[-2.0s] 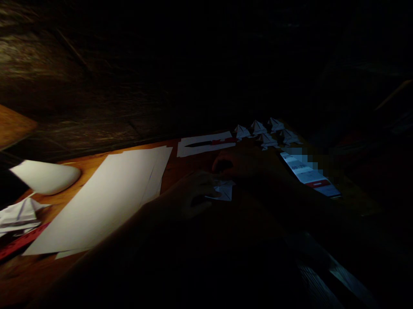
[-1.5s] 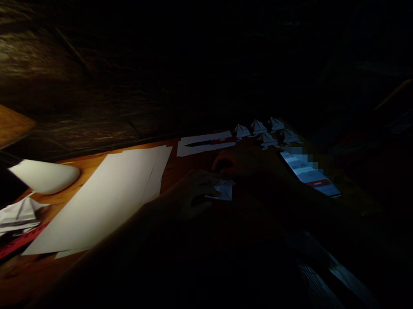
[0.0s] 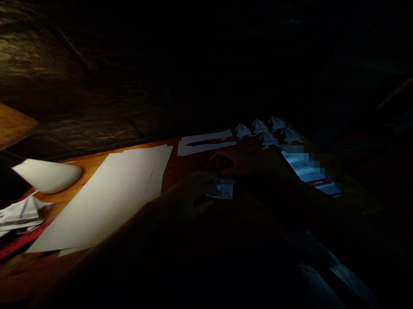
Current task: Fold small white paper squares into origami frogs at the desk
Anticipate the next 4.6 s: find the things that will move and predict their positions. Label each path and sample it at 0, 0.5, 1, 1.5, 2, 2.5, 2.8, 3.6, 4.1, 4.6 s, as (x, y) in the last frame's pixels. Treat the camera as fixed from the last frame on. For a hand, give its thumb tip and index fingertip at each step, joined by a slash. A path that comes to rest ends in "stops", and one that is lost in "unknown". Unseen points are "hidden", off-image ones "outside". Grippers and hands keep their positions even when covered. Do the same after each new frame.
small folded white paper: (223, 187) (223, 187) (222, 187) (222, 186) (222, 187) (221, 186) (217, 184) (213, 179) (212, 177) (218, 179)
left hand: (210, 202)/(221, 195) (209, 201)/(221, 196) (211, 203)/(222, 196) (210, 203)/(222, 197) (219, 204)/(223, 190) (211, 203)/(222, 196) (213, 202)/(224, 187) (211, 197)/(218, 183) (212, 199)/(221, 177) (217, 213)/(225, 182)
right hand: (220, 174)/(210, 162) (220, 174)/(211, 162) (223, 172)/(211, 164) (219, 170)/(211, 164) (221, 174)/(211, 163) (220, 168)/(211, 163) (217, 167)/(213, 162) (216, 168)/(215, 165) (223, 173)/(222, 171) (223, 172)/(224, 172)

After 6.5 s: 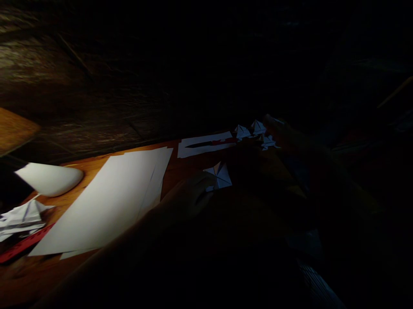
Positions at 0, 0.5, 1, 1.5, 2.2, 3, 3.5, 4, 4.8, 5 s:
small folded white paper: (218, 177) (219, 176) (219, 176) (220, 179) (220, 181) (222, 183) stops
left hand: (209, 194)/(219, 186) (212, 196)/(220, 188) (218, 204)/(221, 188) (219, 211)/(224, 193) stops

